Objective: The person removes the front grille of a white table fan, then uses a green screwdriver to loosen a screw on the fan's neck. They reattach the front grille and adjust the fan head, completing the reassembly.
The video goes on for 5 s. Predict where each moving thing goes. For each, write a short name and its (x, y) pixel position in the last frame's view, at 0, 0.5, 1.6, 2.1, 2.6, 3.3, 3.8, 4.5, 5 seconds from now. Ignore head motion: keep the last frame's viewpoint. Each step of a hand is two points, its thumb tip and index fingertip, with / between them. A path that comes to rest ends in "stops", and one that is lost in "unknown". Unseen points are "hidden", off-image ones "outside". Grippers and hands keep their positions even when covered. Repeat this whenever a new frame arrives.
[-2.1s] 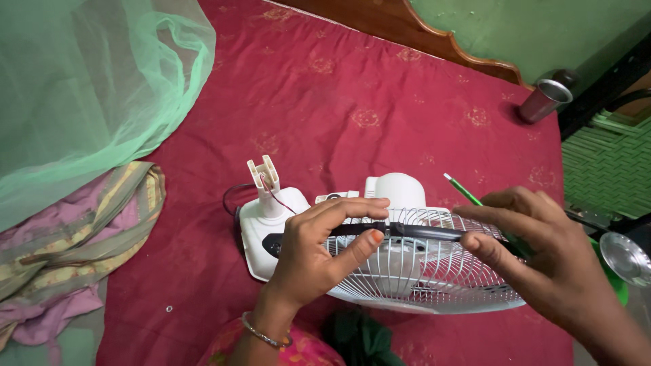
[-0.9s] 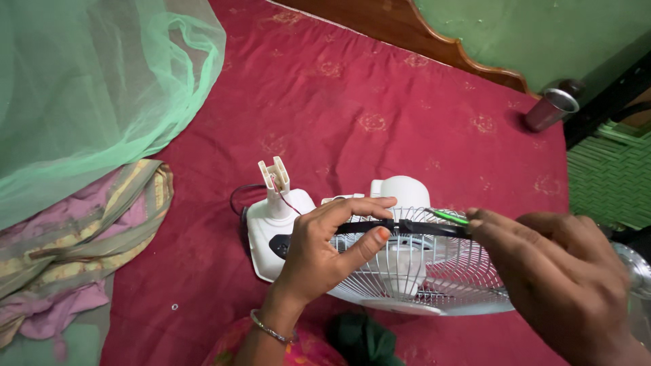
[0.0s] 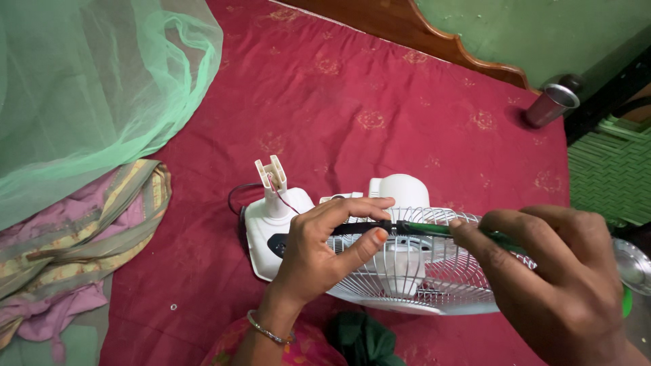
green screwdriver: (478, 236) (478, 237) (436, 231) (432, 214) (438, 227) (442, 238) (455, 246) (438, 226) (433, 227)
right hand: (484, 248)/(462, 226) (488, 253)/(461, 230) (469, 249)/(453, 226) (452, 224)/(439, 208) (443, 215)/(454, 231) (471, 263)/(453, 233) (467, 254)/(450, 231) (459, 242)/(443, 218) (443, 219)/(452, 229)

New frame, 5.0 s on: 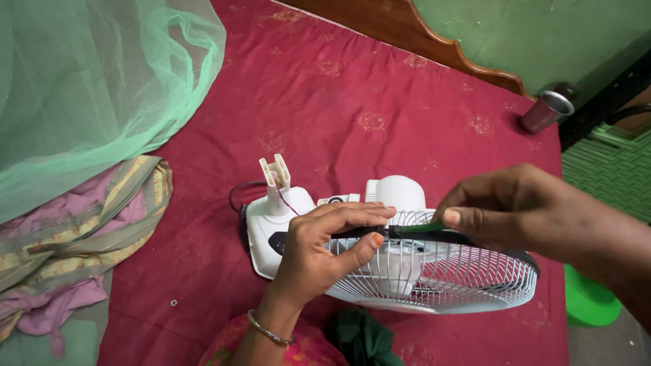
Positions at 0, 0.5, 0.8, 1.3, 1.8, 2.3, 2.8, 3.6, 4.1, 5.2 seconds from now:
green screwdriver: (435, 228) (461, 230) (448, 224) (448, 232) (443, 231) (448, 227) (429, 218) (441, 226) (459, 238) (496, 212)
right hand: (446, 220)/(454, 230) (467, 243)/(465, 220) (479, 239)/(462, 212) (468, 250)/(462, 224) (450, 245)/(454, 233) (480, 257)/(461, 225) (461, 225)/(447, 209) (449, 228)/(446, 217) (458, 257)/(472, 230) (493, 224)/(503, 212)

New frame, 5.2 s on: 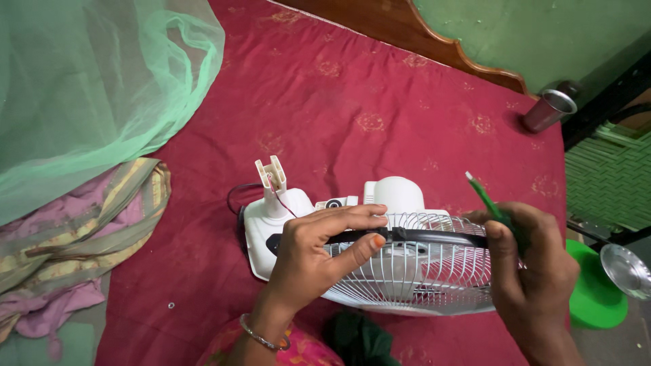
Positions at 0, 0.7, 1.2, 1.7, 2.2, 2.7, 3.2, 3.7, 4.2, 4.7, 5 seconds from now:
green screwdriver: (495, 210) (465, 236) (468, 240) (469, 242) (478, 248) (477, 252) (471, 259) (433, 226) (447, 214) (438, 230) (447, 238)
right hand: (492, 222)/(502, 210) (474, 246)/(466, 213) (476, 253)/(467, 220) (485, 261)/(467, 227) (500, 267)/(469, 239) (501, 277)/(466, 246) (504, 293)/(462, 255) (471, 240)/(453, 220) (455, 227)/(443, 206) (456, 228)/(450, 224) (457, 226)/(470, 235)

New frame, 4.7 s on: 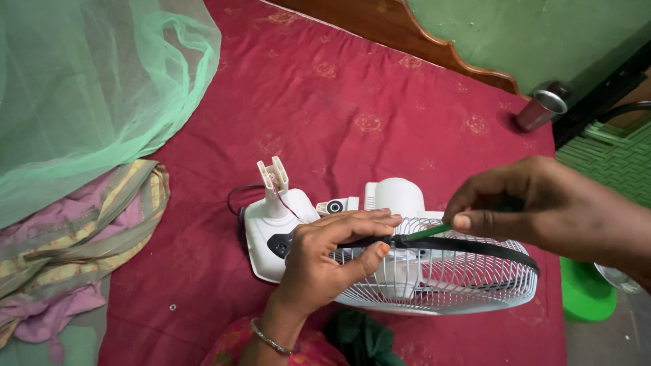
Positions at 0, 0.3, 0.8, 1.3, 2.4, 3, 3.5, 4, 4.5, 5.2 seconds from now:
white table fan head with wire grille: (417, 259) (420, 259) (419, 256) (417, 256) (418, 257) (420, 258) (421, 259) (396, 274) (403, 295) (385, 272)
green screwdriver: (439, 230) (448, 237) (459, 233) (455, 237) (467, 235) (445, 237) (450, 236) (490, 214) (465, 225) (521, 272)
left hand: (386, 247)/(389, 234) (387, 246)/(390, 232) (389, 244)/(391, 229) (385, 242)/(386, 225) (384, 244)/(386, 228) (386, 245)/(387, 230) (385, 241)/(387, 223) (374, 250)/(376, 227) (367, 259)/(371, 234) (366, 313)/(365, 223)
right hand: (458, 228)/(451, 224) (458, 225)/(471, 234) (481, 247)/(477, 221) (469, 239)/(480, 235) (464, 255)/(473, 234) (457, 232)/(463, 244) (472, 238)/(480, 239) (461, 246)/(470, 223) (442, 250)/(452, 236) (489, 276)/(494, 260)

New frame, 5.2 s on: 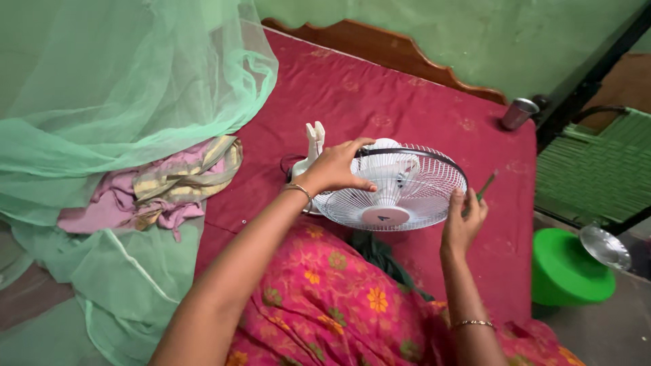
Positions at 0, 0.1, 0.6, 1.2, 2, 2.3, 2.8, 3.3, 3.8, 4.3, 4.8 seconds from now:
white table fan head with wire grille: (389, 184) (387, 182) (375, 174) (370, 168) (352, 97) (348, 82) (339, 84) (343, 83) (348, 79) (350, 84) (343, 88)
green screwdriver: (484, 188) (481, 199) (406, 222) (400, 216) hidden hidden (414, 86) (411, 89) (418, 82) (433, 57) (429, 63)
left hand: (374, 191)/(373, 141) (369, 191)/(366, 143) (340, 192)/(327, 150) (325, 194)/(311, 148) (280, 111)/(260, 83) (274, 92)/(258, 71) (279, 113)/(249, 81) (290, 119)/(258, 83) (293, 121)/(262, 89) (293, 127)/(268, 101) (284, 131)/(265, 112)
right hand: (460, 189)/(468, 188) (465, 195)/(458, 203) (438, 211)/(410, 205) (420, 201)/(409, 194) (437, 89)/(432, 79) (426, 60)/(428, 52) (411, 71)/(420, 53) (411, 75)/(414, 56) (416, 67)/(417, 50) (420, 75)/(423, 59) (411, 83)/(420, 65)

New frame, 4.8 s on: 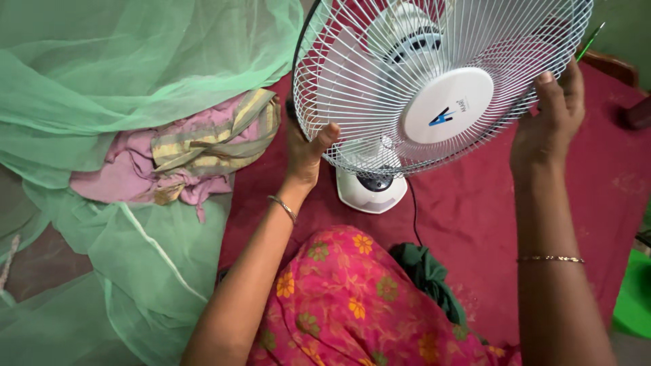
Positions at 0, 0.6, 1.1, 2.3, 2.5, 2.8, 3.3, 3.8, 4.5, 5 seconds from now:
white table fan head with wire grille: (432, 73) (423, 71) (425, 73) (386, 123) (386, 125) (389, 129) (390, 131) (391, 127) (397, 105) (416, 104)
green screwdriver: (584, 51) (551, 95) (572, 105) hidden hidden hidden hidden hidden (496, 48) (599, 121)
left hand: (336, 128)/(313, 91) (322, 128)/(304, 97) (327, 139)/(313, 108) (229, 342)/(221, 262) (223, 351)/(217, 266) (226, 349)/(218, 264) (227, 350)/(217, 265) (258, 273)/(222, 190) (380, 174)/(342, 51) (384, 162)/(380, 71)
right hand: (543, 80)/(560, 50) (526, 89)/(522, 84) (517, 106)/(567, 82) (446, 117)/(468, 81) (454, 118)/(471, 89) (456, 116)/(468, 95) (464, 120)/(476, 95) (471, 109)/(477, 101) (449, 95)/(466, 72) (550, 139)/(561, 105)

